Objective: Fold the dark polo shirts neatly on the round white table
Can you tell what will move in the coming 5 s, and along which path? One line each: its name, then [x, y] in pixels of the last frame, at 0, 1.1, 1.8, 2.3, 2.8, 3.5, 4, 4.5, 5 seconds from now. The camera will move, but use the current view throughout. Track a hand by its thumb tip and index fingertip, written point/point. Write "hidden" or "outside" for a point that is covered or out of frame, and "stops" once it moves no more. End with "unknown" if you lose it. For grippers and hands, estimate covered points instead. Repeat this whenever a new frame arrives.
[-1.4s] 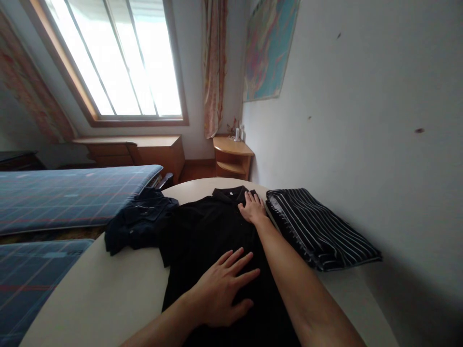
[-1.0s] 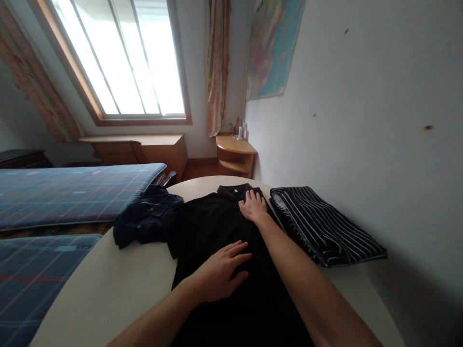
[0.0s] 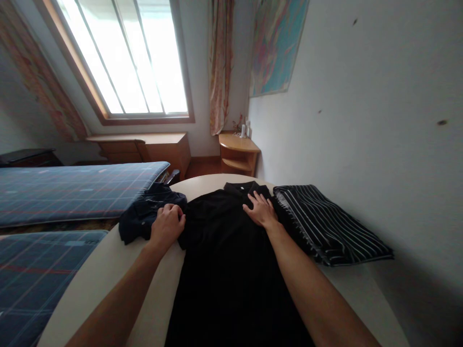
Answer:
left hand: [184, 215]/[181, 216] [180, 213]/[170, 193] [193, 230]/[199, 221] [191, 240]/[196, 228] [188, 240]/[195, 240] [188, 240]/[198, 231] [193, 235]/[195, 232] stops

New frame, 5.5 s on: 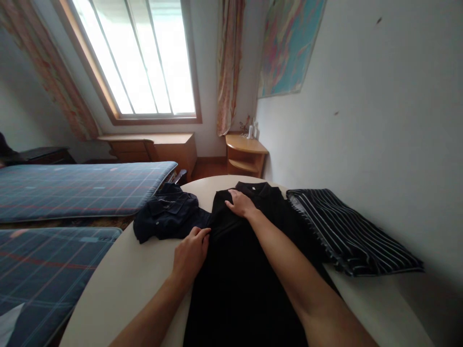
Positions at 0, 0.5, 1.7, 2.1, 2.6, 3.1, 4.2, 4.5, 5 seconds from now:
black polo shirt: [250, 258] [250, 257] [253, 262] [262, 265] [273, 272] [270, 270] [266, 278] [271, 279] [270, 274]
left hand: [206, 236]/[210, 231] [208, 234]/[210, 228] [209, 252]/[213, 242] [228, 259]/[232, 243] [269, 272]/[272, 254] [268, 282]/[256, 244] [222, 331]/[234, 286] outside outside
right hand: [226, 201]/[228, 190] [231, 200]/[242, 191] [216, 210]/[216, 201] [228, 207]/[222, 201] [260, 214]/[255, 206] [256, 223]/[257, 211] [263, 252]/[251, 236] [263, 251]/[251, 238] [259, 247]/[254, 237]

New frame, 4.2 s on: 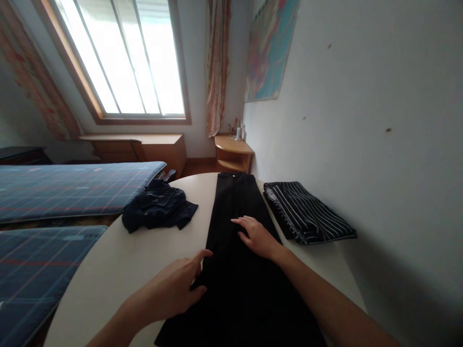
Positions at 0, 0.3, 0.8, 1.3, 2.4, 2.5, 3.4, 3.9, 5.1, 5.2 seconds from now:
left hand: [201, 288]/[213, 257] [233, 292]/[242, 294] [238, 319]/[257, 315] [252, 319]/[251, 317] outside/[263, 342] outside/[265, 343] [255, 340]/[267, 287] [235, 288]/[234, 251] outside/[268, 330] [274, 345]/[267, 335]
right hand: [240, 232]/[231, 220] [240, 231]/[230, 221] [237, 228]/[233, 221] [239, 225]/[235, 218] [240, 230]/[236, 222] [241, 229]/[236, 222] [240, 224]/[237, 209] [230, 243]/[221, 230] [239, 222]/[231, 213] [239, 220]/[231, 211]

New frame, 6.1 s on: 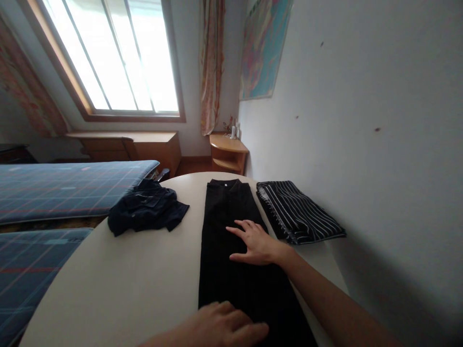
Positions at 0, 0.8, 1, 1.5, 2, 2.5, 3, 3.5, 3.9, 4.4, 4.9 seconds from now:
black polo shirt: [237, 256] [236, 255] [236, 252] [237, 247] [235, 241] [234, 243] [233, 253] [231, 253] [226, 246] [224, 241] [224, 240]
left hand: outside/[268, 332] [225, 257]/[232, 240] [223, 260]/[233, 233] unknown
right hand: [231, 259]/[227, 228] [228, 209]/[229, 204] [221, 194]/[222, 189] [217, 187]/[215, 185] [207, 184]/[204, 185] [206, 186]/[204, 186] [215, 208]/[218, 199] [237, 217]/[234, 210] [229, 208]/[228, 200] [229, 209]/[224, 207] [227, 208]/[224, 207]

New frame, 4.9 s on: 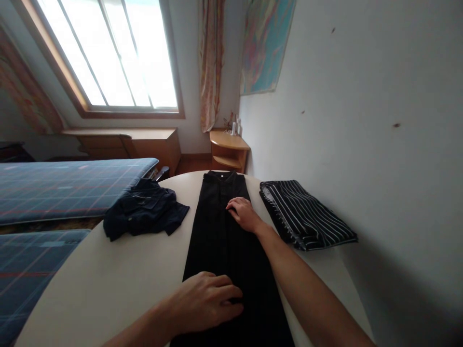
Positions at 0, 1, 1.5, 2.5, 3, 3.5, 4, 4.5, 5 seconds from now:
black polo shirt: [226, 246] [226, 246] [226, 247] [226, 255] [225, 259] [226, 257] [227, 266] [226, 243] [226, 248]
left hand: [238, 309]/[238, 308] [239, 346]/[232, 340] outside/[265, 311] [222, 304]/[231, 266] outside/[236, 335] outside outside [202, 223]/[208, 217] [203, 227]/[208, 224]
right hand: [229, 210]/[226, 209] [228, 209]/[225, 207] [219, 213]/[226, 201] [229, 311]/[228, 265] outside/[228, 313] outside/[229, 333] outside [250, 224]/[238, 222] [238, 231]/[235, 225]

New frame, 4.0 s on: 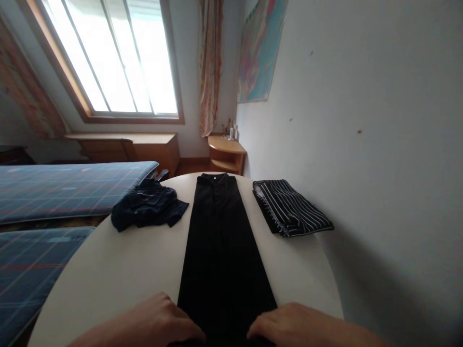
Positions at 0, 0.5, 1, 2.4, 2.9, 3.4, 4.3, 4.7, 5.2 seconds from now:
black polo shirt: [221, 245] [221, 231] [221, 237] [222, 253] [222, 258] stops
left hand: [186, 337]/outside [201, 214]/[206, 210] [201, 218]/[206, 216] [203, 216]/[205, 215] [202, 234]/[203, 233] [200, 222]/[201, 219] [198, 213]/[199, 209] [198, 207]/[196, 199] [198, 209]/[196, 199]
right hand: [270, 340]/[243, 334] [242, 214]/[232, 213] [232, 222]/[229, 218] [237, 215]/[233, 212] [241, 231]/[235, 228] [238, 219]/[235, 215] [240, 211]/[239, 210] [240, 204]/[242, 199] [242, 204]/[244, 196]

